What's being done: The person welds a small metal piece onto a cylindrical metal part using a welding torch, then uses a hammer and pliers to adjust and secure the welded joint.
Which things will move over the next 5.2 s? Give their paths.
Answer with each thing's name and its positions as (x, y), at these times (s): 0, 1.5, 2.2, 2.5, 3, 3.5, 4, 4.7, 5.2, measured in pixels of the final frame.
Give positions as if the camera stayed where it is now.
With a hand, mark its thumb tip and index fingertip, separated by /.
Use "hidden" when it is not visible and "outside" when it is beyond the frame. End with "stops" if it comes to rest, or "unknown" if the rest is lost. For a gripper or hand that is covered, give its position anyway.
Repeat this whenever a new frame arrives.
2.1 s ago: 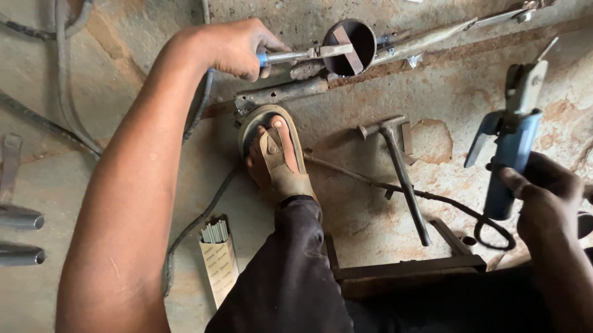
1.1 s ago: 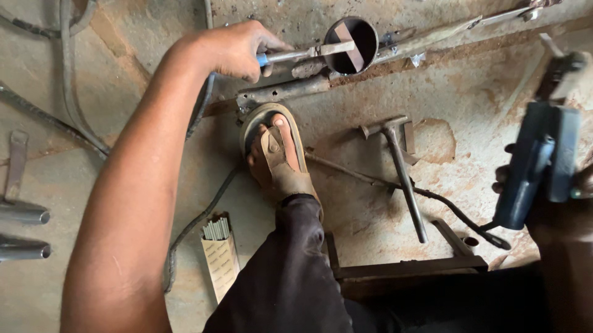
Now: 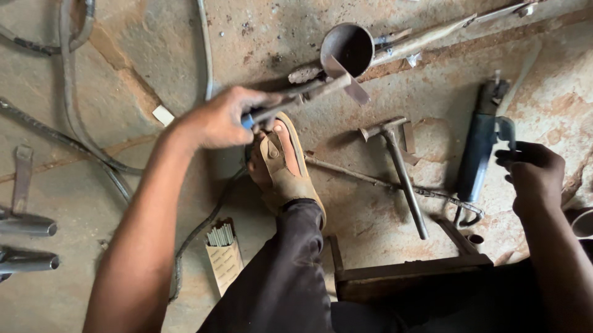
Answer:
blue-handled pliers: (296, 100) (318, 132) (320, 135) (317, 137) (371, 149) (383, 135) (369, 106) stops
blue welding electrode holder: (482, 141) (481, 122) stops
small flat metal strip: (347, 80) (368, 113) stops
left hand: (257, 140)/(284, 109) (296, 149)/(296, 149) (300, 150)/(293, 152) (292, 156)/(288, 158) (349, 191)/(362, 162) (338, 114)/(370, 144) (347, 101)/(358, 100) (348, 107)/(350, 107) (344, 114)/(344, 100)
right hand: (510, 164)/(508, 145) (457, 171)/(465, 157) (458, 173)/(469, 154) (461, 175)/(472, 154) (378, 215)/(364, 195) (431, 149)/(416, 145) (414, 99)/(403, 92) (403, 99)/(395, 94) (402, 104)/(391, 96)

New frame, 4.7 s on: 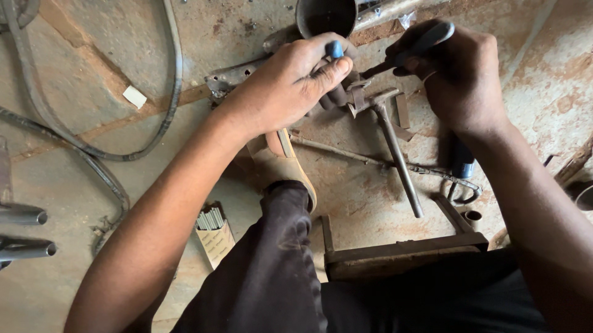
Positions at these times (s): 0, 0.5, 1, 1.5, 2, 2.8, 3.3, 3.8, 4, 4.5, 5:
blue-handled pliers: (375, 68) (373, 70) (379, 62) (374, 63) (361, 58) (283, 11) outside (305, 1) (308, 3) outside outside
blue welding electrode holder: (462, 155) (462, 155) (462, 155) (462, 155) (462, 155) (472, 92) (481, 98) (492, 143) (489, 135) (452, 109) (419, 78)
small flat metal strip: (358, 97) (358, 97) (358, 97) (358, 97) (358, 97) outside outside outside outside outside outside
left hand: (349, 67)/(351, 68) (344, 77)/(343, 61) (362, 92)/(401, 8) (347, 87)/(407, 14) (339, 83)/(395, 15) (286, 38)/outside (296, 25)/outside (298, 29)/outside (297, 33)/outside (299, 23)/outside (299, 28)/outside
right hand: (414, 55)/(404, 49) (413, 61)/(400, 52) (418, 65)/(398, 45) (403, 58)/(408, 40) (465, 83)/(466, 74) (461, 102)/(477, 90) (475, 99)/(474, 89) (524, 143)/(485, 122) (504, 158)/(484, 124) (422, 158)/(473, 101) (394, 136)/(445, 70)

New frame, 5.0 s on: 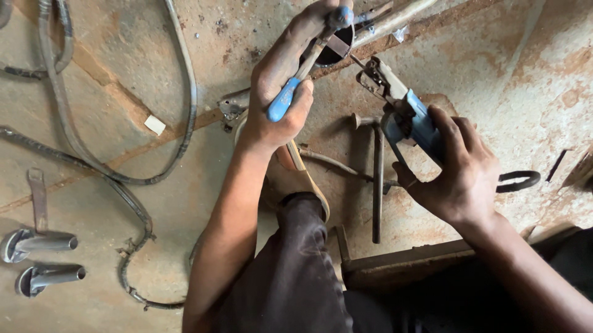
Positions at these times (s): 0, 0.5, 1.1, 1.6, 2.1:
blue welding electrode holder: (410, 113) (406, 110) (409, 111) (428, 101) (422, 101)
right hand: (401, 166)/(435, 105) (399, 161)/(430, 101) (399, 162)/(432, 102) (409, 145)/(453, 93) (401, 145)/(447, 93)

